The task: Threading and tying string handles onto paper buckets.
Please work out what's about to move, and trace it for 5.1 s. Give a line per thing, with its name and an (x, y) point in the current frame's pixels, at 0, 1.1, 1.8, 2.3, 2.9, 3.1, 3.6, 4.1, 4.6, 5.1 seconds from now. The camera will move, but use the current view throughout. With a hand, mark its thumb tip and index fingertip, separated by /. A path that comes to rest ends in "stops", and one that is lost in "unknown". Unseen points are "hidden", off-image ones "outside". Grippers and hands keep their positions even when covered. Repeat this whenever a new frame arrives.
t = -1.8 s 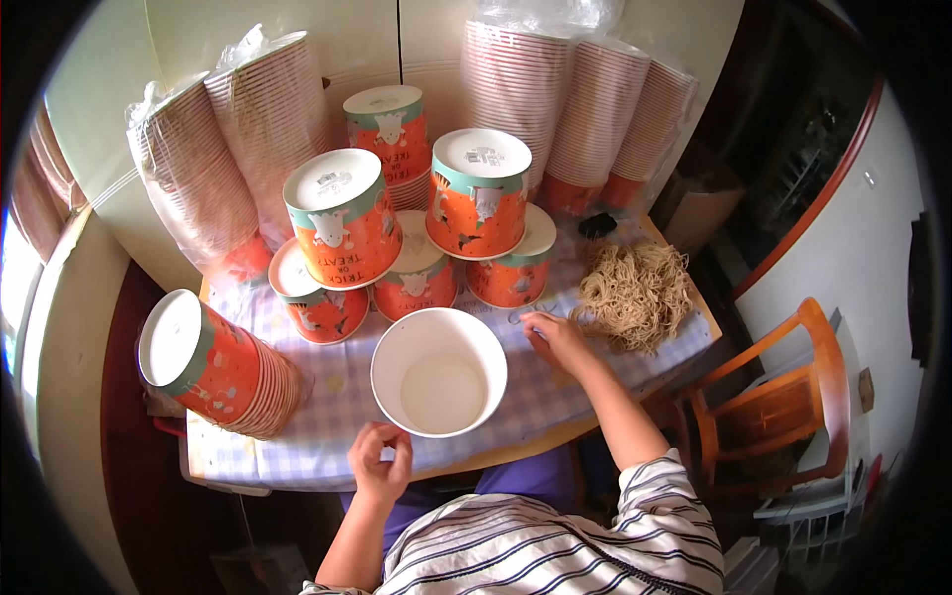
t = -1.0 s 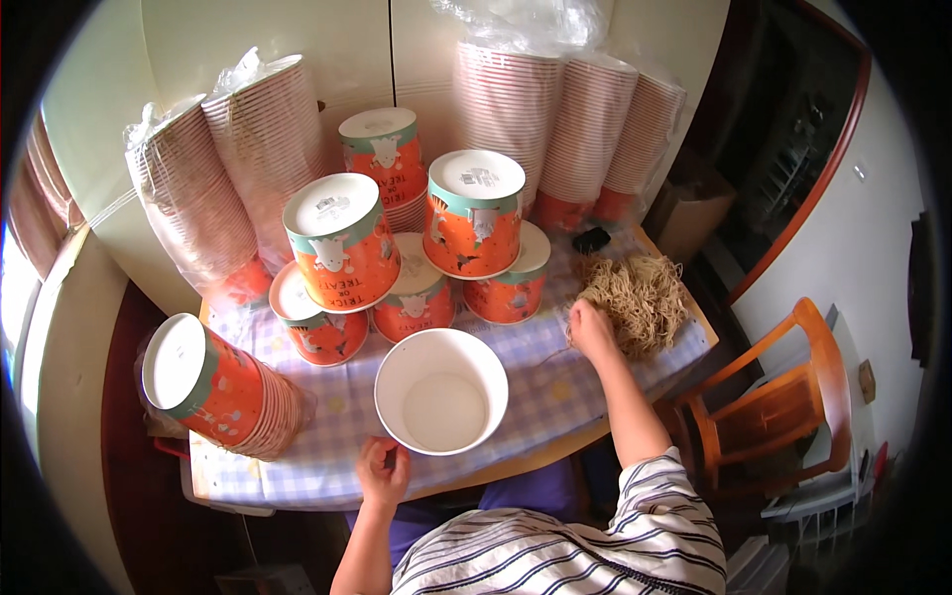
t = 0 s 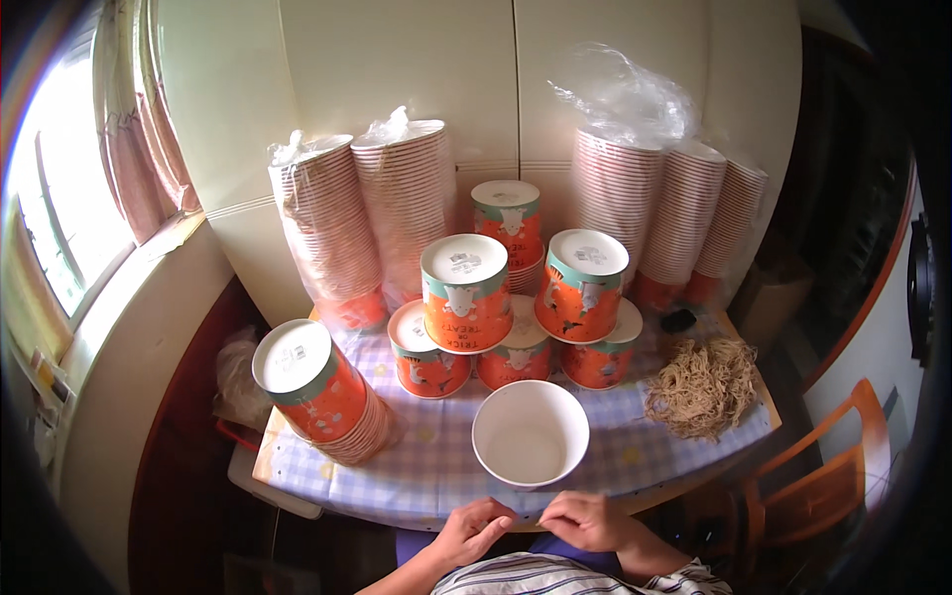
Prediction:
left hand: (509, 519)/(512, 517) (513, 523)/(518, 525) (513, 524)/(516, 522) (520, 523)/(521, 516) (515, 521)/(516, 517) (512, 521)/(517, 517) (513, 525)/(515, 520) (515, 527)/(518, 520) (516, 527)/(518, 519) (446, 465)/(451, 465)
right hand: (544, 524)/(547, 520) (526, 521)/(526, 518) (528, 520)/(527, 516) (527, 519)/(530, 514) (526, 519)/(530, 512) (526, 522)/(530, 515) (528, 523)/(530, 517) (529, 524)/(533, 518) (527, 523)/(531, 515) (568, 510)/(570, 502)

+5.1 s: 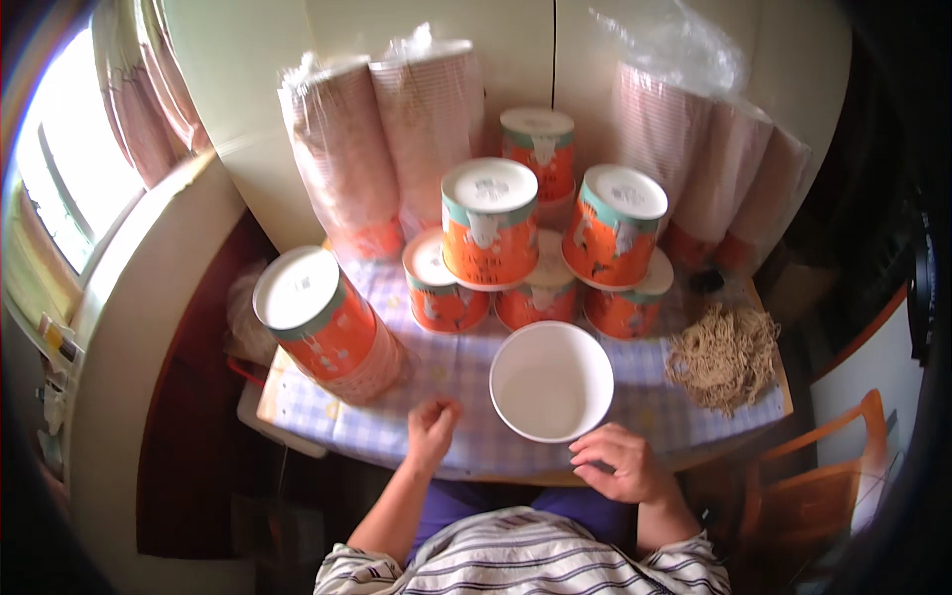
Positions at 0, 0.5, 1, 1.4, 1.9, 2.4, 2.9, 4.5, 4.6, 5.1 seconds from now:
left hand: (454, 406)/(459, 407) (468, 411)/(468, 414) (476, 414)/(475, 416) (468, 416)/(467, 418) (460, 412)/(459, 416) (468, 414)/(465, 419) (470, 415)/(468, 418) (518, 487)/(521, 486) stops
right hand: (578, 469)/(581, 461) (640, 514)/(648, 515) (645, 528)/(651, 525) (655, 532)/(660, 528) (663, 529)/(669, 520) (658, 520)/(662, 521) (637, 538)/(641, 535) (532, 486)/(531, 477) stops

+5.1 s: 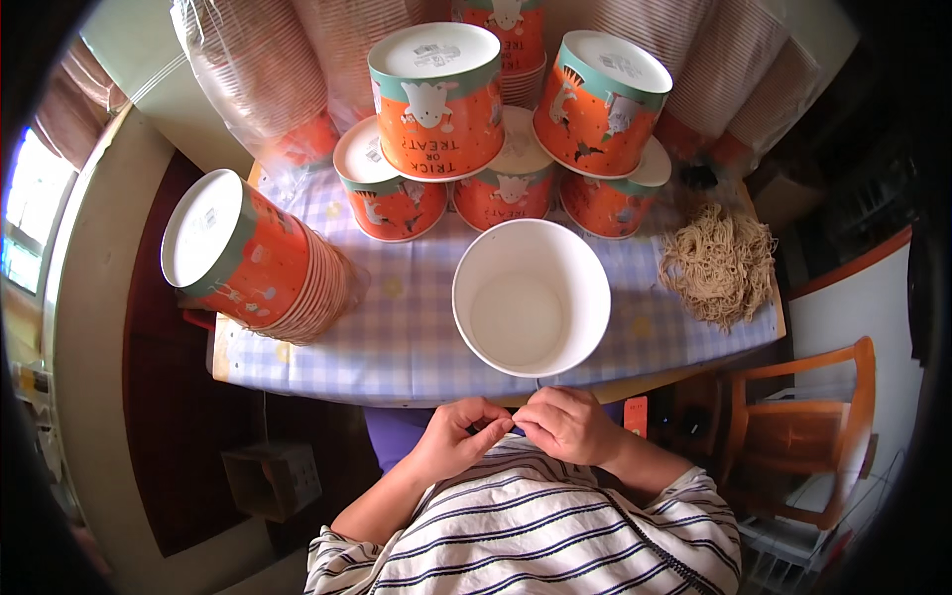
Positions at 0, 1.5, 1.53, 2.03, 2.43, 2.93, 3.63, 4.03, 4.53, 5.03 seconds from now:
piece of tan twine: hidden (595, 320) (596, 319) (581, 321) (577, 327) (578, 333) (574, 328) (575, 321) (558, 266) (551, 248)
left hand: (507, 422)/(507, 419) (573, 328)/(590, 318) (574, 327)/(590, 314) (566, 322)/(576, 317) (562, 323)/(574, 322) (561, 328)/(573, 328) (558, 334)/(569, 320) (556, 331)/(567, 317) (539, 277)/(551, 264) (530, 253)/(536, 240)
right hand: (524, 421)/(523, 417) (602, 327)/(613, 312) (603, 323)/(615, 307) (591, 322)/(596, 300) (584, 338)/(589, 317) (585, 343)/(589, 321) (580, 337)/(586, 314) (577, 334)/(585, 308) (568, 278)/(577, 253) (564, 256)/(573, 236)

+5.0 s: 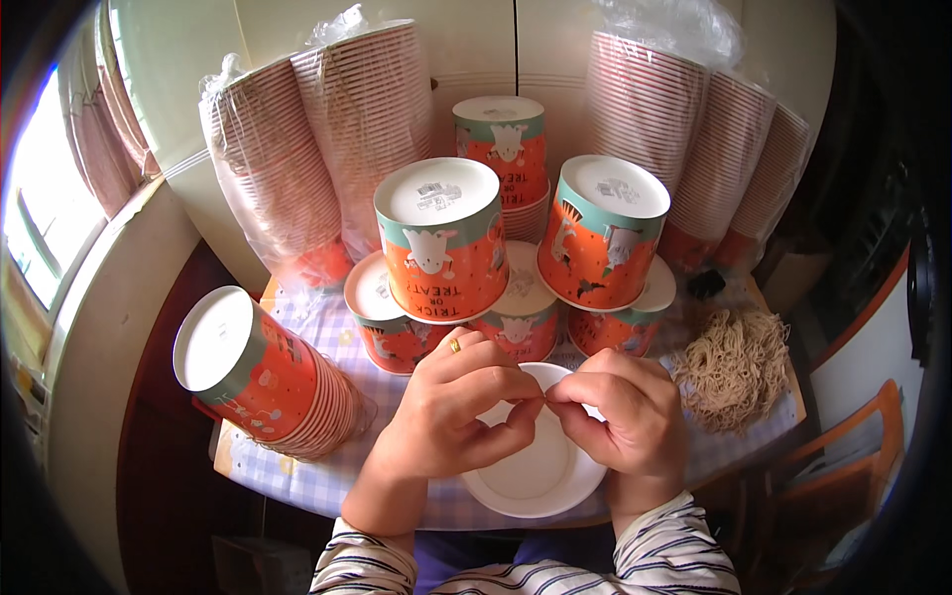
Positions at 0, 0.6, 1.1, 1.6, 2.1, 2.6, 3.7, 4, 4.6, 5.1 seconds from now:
piece of tan twine: (544, 399) (542, 389) (536, 373) (497, 369) (500, 372) (487, 375) (500, 380) stops
left hand: (525, 402)/(529, 393) (523, 393)/(527, 387) (518, 378)/(527, 365) (490, 369)/(494, 362) (500, 372)/(510, 373) (486, 373)/(497, 370) (491, 379)/(501, 375) (493, 381)/(504, 374) (495, 389)/(503, 374) (491, 393)/(496, 378)
right hand: (559, 404)/(565, 389) (557, 393)/(559, 384) (549, 378)/(553, 368) (535, 390)/(536, 387) (544, 395)/(543, 391) (524, 403)/(527, 396) (515, 383)/(524, 381) (515, 383)/(523, 382) (509, 385)/(516, 384) (506, 388)/(513, 386)

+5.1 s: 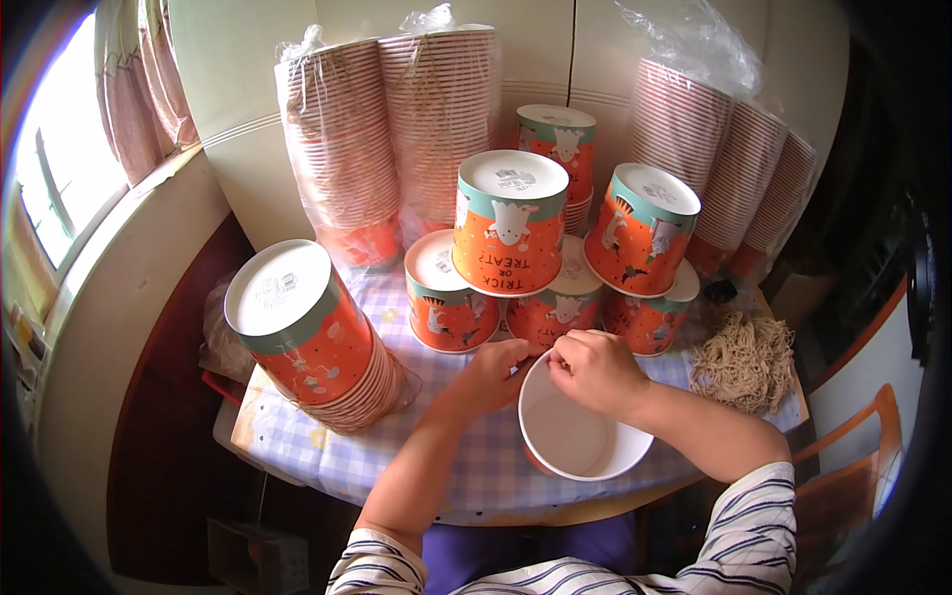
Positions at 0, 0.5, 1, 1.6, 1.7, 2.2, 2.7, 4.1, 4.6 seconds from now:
orange paper bucket with white interior: (583, 415) (578, 417) (556, 420) (586, 382) stops
piece of tan twine: (543, 357) (565, 419) (525, 446) (546, 447) stops
left hand: (539, 368)/(545, 354) (508, 376)/(516, 376) (455, 443)/(468, 445) (528, 465)/(538, 468) (525, 465)/(535, 469) (530, 464)/(539, 464) (538, 468)/(543, 462) (547, 466)/(550, 461) (542, 461)/(541, 462)
right hand: (557, 360)/(563, 359) (578, 485)/(583, 458) (586, 495)/(583, 486) (545, 476)/(549, 467) (544, 472)/(544, 463) (567, 475)/(571, 467) (548, 464)/(555, 451) (556, 457)/(542, 461) (565, 460)/(557, 465)

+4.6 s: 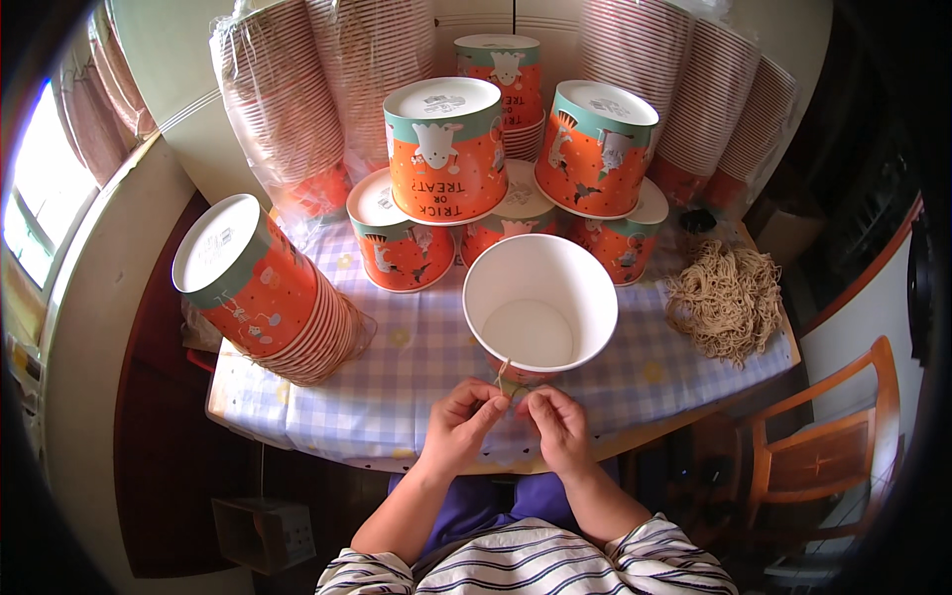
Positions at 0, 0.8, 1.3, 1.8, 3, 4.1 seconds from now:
left hand: (503, 402)/(503, 403) (504, 406)/(506, 404) (509, 405)/(507, 405) (506, 401)/(508, 401) (501, 398)/(511, 369) (492, 394)/(494, 390)
right hand: (527, 400)/(520, 406) (517, 413)/(522, 403) (523, 414)/(530, 399) (522, 409)/(525, 401) (522, 413)/(523, 403) (510, 392)/(511, 378)

